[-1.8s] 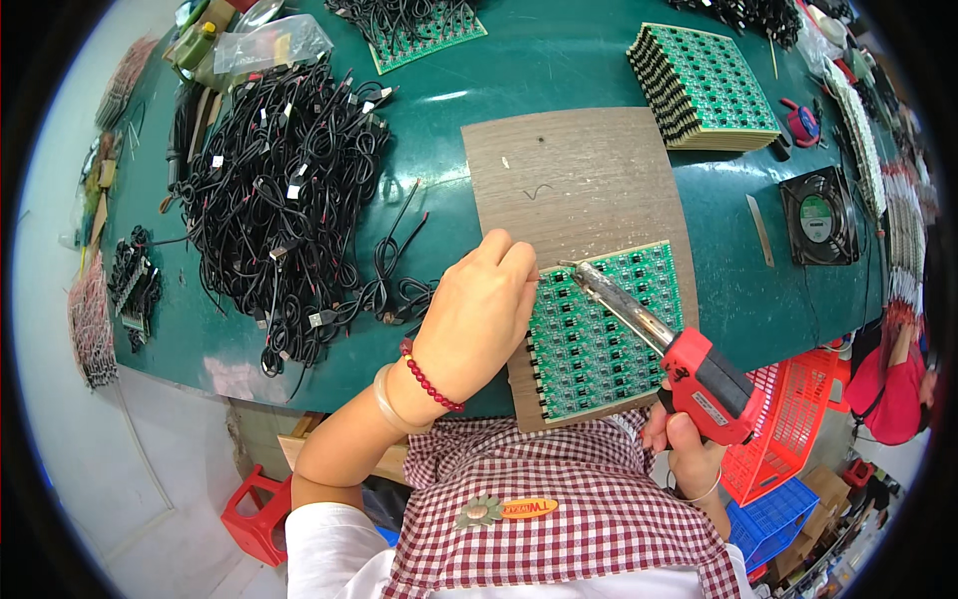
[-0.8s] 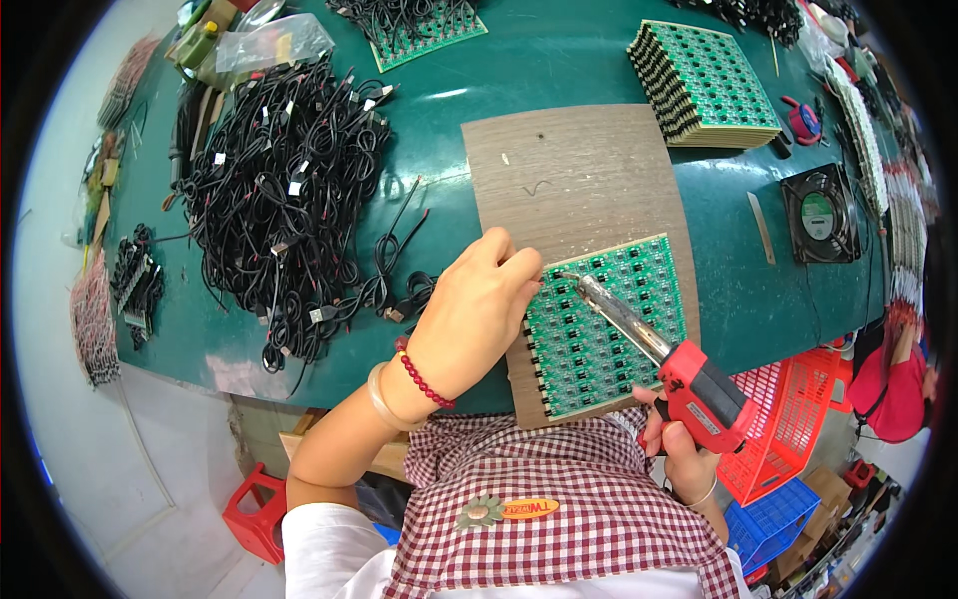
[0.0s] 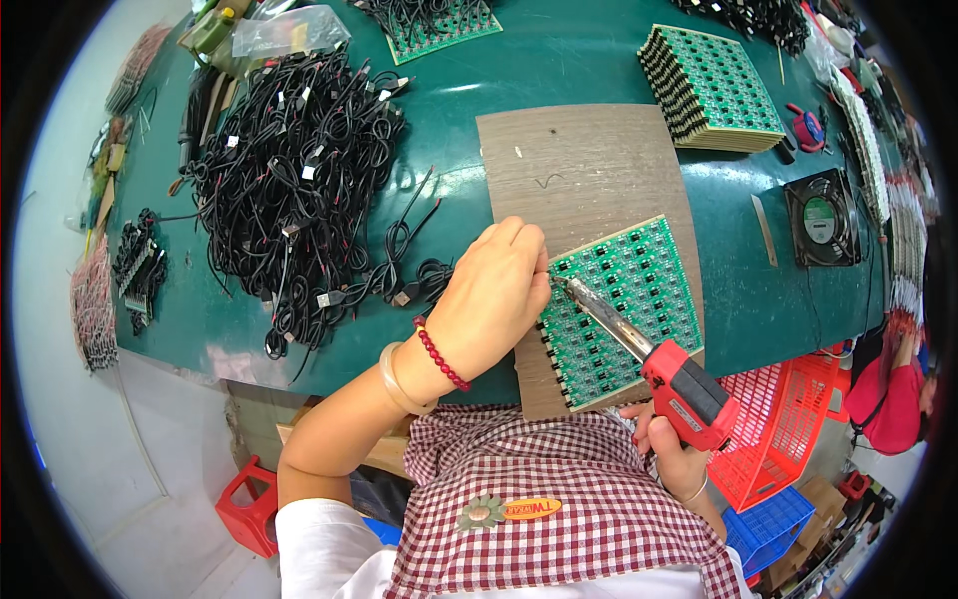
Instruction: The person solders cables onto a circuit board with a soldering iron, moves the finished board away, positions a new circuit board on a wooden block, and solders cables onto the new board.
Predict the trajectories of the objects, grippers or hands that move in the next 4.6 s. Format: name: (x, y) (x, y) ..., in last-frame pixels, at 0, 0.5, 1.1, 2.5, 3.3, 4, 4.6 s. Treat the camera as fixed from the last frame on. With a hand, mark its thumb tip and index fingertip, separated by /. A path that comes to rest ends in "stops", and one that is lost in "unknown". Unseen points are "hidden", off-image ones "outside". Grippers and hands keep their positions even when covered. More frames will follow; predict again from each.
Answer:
red soldering gun: (666, 368) (668, 370) (704, 369) (724, 352) (710, 359) (676, 363) (678, 366)
coiled black USB cable: (395, 258) (395, 258) (395, 258) (426, 287) (428, 294) stops
left hand: (535, 271)/(532, 265) (535, 272)/(532, 266) (537, 273)/(534, 267) (538, 280)/(567, 265) (539, 286)/(541, 273) stops
right hand: (647, 423)/(640, 405) (652, 423)/(644, 410) (685, 416)/(678, 384) (706, 402)/(690, 372) (693, 413)/(681, 383) (658, 420)/(654, 390) (663, 418)/(653, 399)

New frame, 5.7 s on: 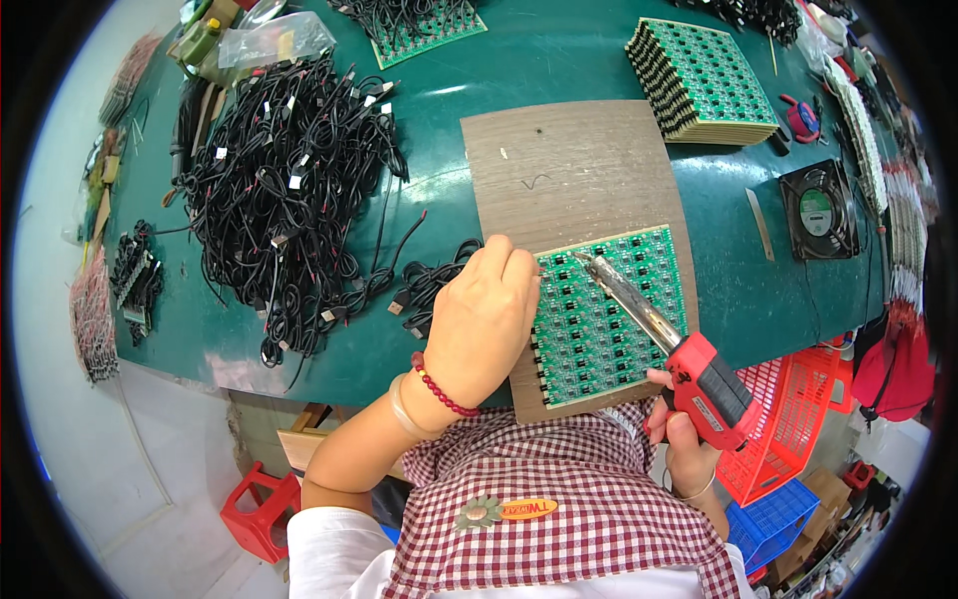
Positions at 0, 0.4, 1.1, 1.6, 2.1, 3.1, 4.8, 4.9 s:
red soldering gun: (692, 364) (690, 362) (666, 379) (684, 379) (714, 368) (680, 380) stops
coiled black USB cable: (362, 289) (362, 289) (362, 289) (362, 289) (341, 310) (416, 310) stops
left hand: (530, 278)/(527, 275) (533, 285)/(533, 278) (530, 286)/(536, 277) (526, 290)/(538, 279) (423, 232)/(426, 215) (533, 301)/(528, 298) stops
right hand: (674, 413)/(658, 377) (676, 414)/(656, 377) (647, 430)/(635, 409) (665, 426)/(658, 395) (695, 416)/(682, 381) (662, 430)/(657, 400) stops

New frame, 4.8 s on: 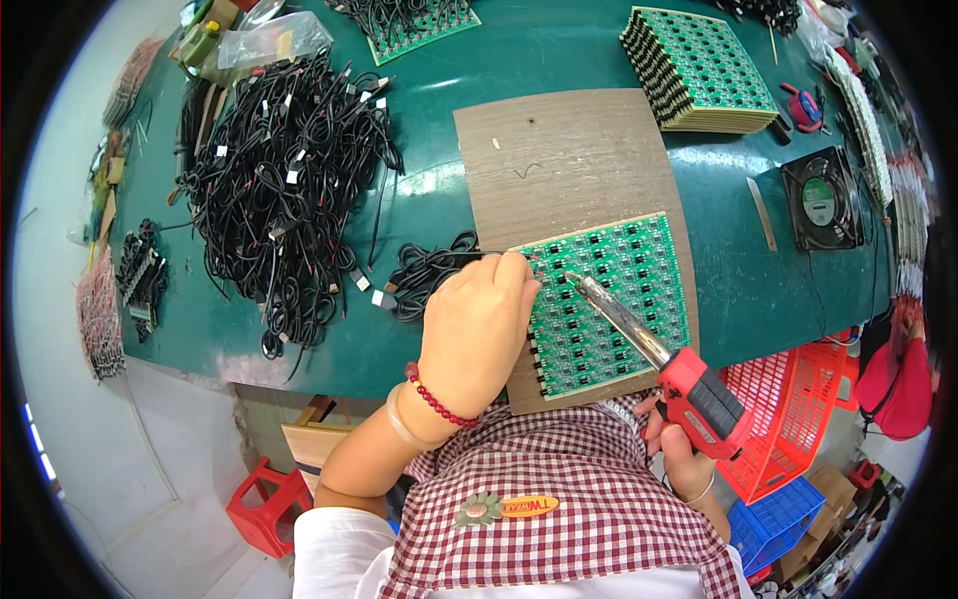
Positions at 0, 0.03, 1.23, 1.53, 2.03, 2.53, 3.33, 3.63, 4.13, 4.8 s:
red soldering gun: (683, 377) (683, 377) (689, 383) (703, 368) (705, 360) (719, 356) stops
coiled black USB cable: hidden hidden hidden hidden (405, 176) (387, 200) (401, 283) (410, 326) (423, 332) (414, 335)
left hand: (526, 289)/(521, 282) (527, 289)/(522, 282) (530, 293)/(530, 282) (526, 284)/(528, 278) (385, 167)/(382, 145) (386, 232)/(393, 221) (468, 264)/(471, 252) (529, 289)/(536, 272) (559, 311)/(553, 295) (546, 311)/(561, 304)
right hand: (660, 430)/(654, 395) (659, 430)/(652, 398) (670, 431)/(659, 402) (677, 423)/(668, 377) (686, 408)/(673, 375) (703, 406)/(687, 373) (698, 400)/(686, 366) (700, 408)/(679, 368) (702, 408)/(681, 364) (703, 401)/(690, 370)

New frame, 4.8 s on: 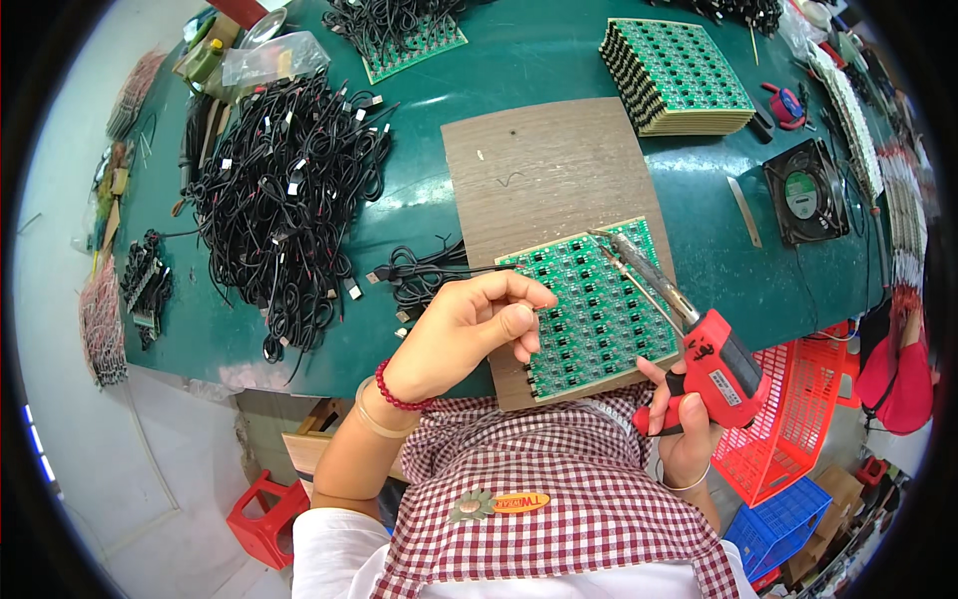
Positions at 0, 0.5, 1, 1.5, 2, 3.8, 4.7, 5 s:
red soldering gun: (707, 341) (707, 341) (709, 341) (706, 344) (684, 372) (685, 383) (661, 395) (674, 399)
left hand: (531, 308)/(546, 302) (537, 308)/(548, 305) (525, 302)/(538, 286) (521, 303)/(517, 299) (511, 309)/(511, 303) (516, 309)/(515, 302) (524, 312)/(523, 303) (522, 314)/(523, 304)
right hand: (689, 392)/(676, 364) (693, 392)/(679, 364) (694, 390)/(679, 363) (692, 395)/(679, 367) (673, 425)/(662, 403) (670, 432)/(657, 415) (649, 442)/(636, 431) (655, 442)/(638, 438)

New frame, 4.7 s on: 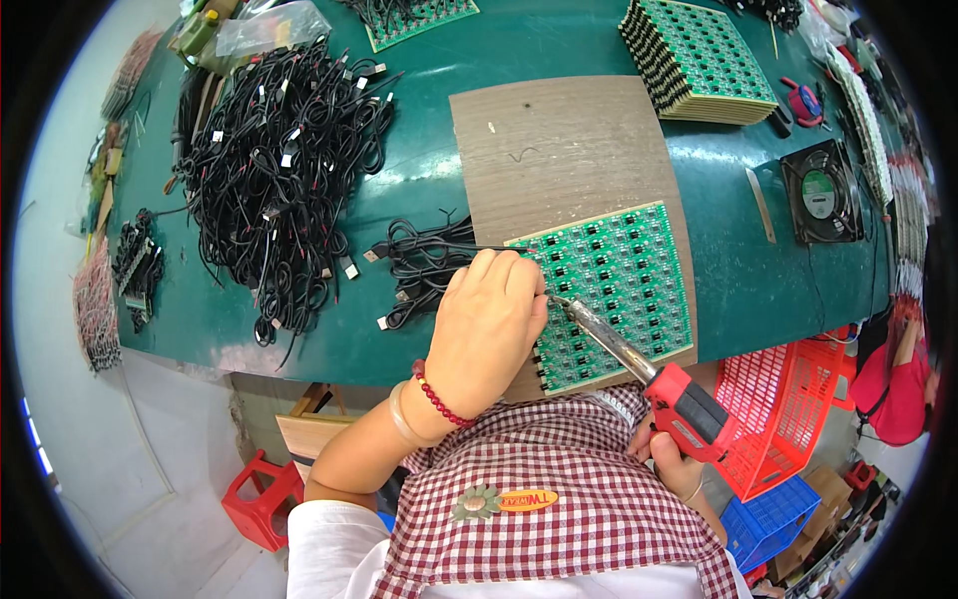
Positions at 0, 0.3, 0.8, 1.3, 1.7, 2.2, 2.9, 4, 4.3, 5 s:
red soldering gun: (669, 389) (682, 394) (714, 380) (723, 370) (726, 367) (723, 369) (689, 388) (670, 395) (685, 394) (752, 394)
coiled black USB cable: hidden hidden hidden (377, 158) (462, 286) (499, 329) hidden (431, 305) (431, 305) (437, 295)
left hand: (531, 298)/(531, 288) (529, 299)/(532, 289) (514, 288)/(519, 272) (379, 167)/(389, 140) (490, 268)/(506, 236) (535, 316)/(543, 283) (475, 316)/(484, 295) (534, 309)/(528, 313) stops
right hand: (655, 437)/(642, 425) (662, 438)/(643, 433) (691, 428)/(683, 390) (701, 418)/(690, 382) (708, 415)/(690, 388) (703, 419)/(681, 399) (665, 439)/(656, 414) (646, 443)/(649, 428) (658, 443)/(656, 427) (732, 441)/(719, 398)

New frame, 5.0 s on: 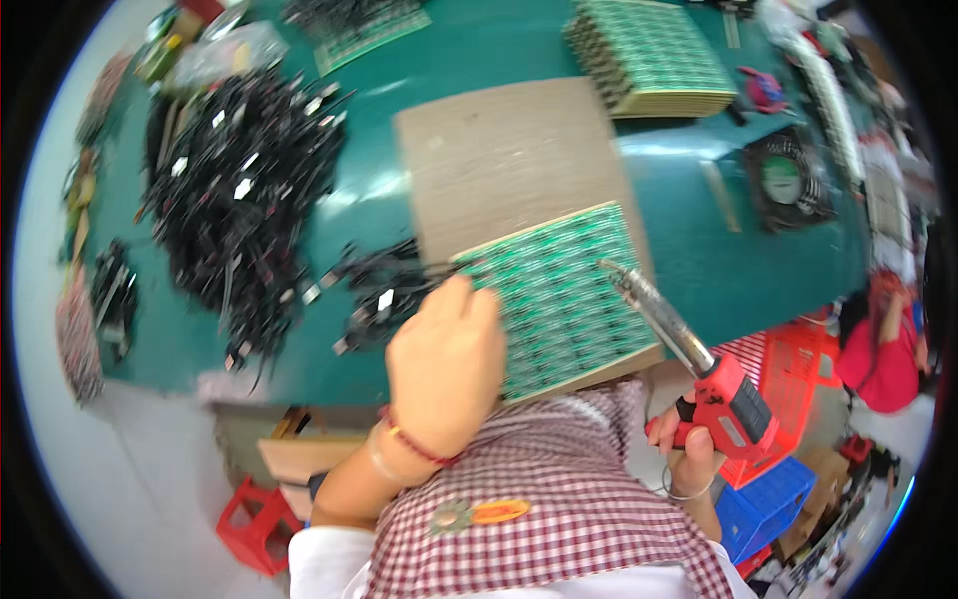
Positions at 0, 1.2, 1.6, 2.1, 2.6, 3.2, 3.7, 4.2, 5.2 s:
red soldering gun: (718, 383) (651, 396) (632, 400) (633, 400) (636, 399) (656, 389) (666, 342) stops
coiled black USB cable: (389, 316) (387, 325) (388, 325) (388, 327) (388, 326) (389, 326) (400, 333) (411, 341) hidden
coiled black USB cable: hidden hidden hidden hidden hidden hidden (307, 152) (316, 81) (461, 311)
left hand: (484, 320)/(480, 322) (485, 321)/(480, 318) (489, 322)/(483, 320) (488, 322)/(483, 320) (490, 322)/(485, 320) (490, 321)/(486, 319) (462, 296)/(458, 291) (348, 103)/(346, 94) (481, 310)/(494, 285)
right hand: (702, 433)/(686, 391) (636, 446)/(633, 427) (615, 451)/(613, 443) (619, 448)/(613, 442) (623, 445)/(614, 438) (643, 435)/(623, 430) (656, 395)/(638, 361) (655, 387)/(635, 357) (647, 390)/(630, 357)

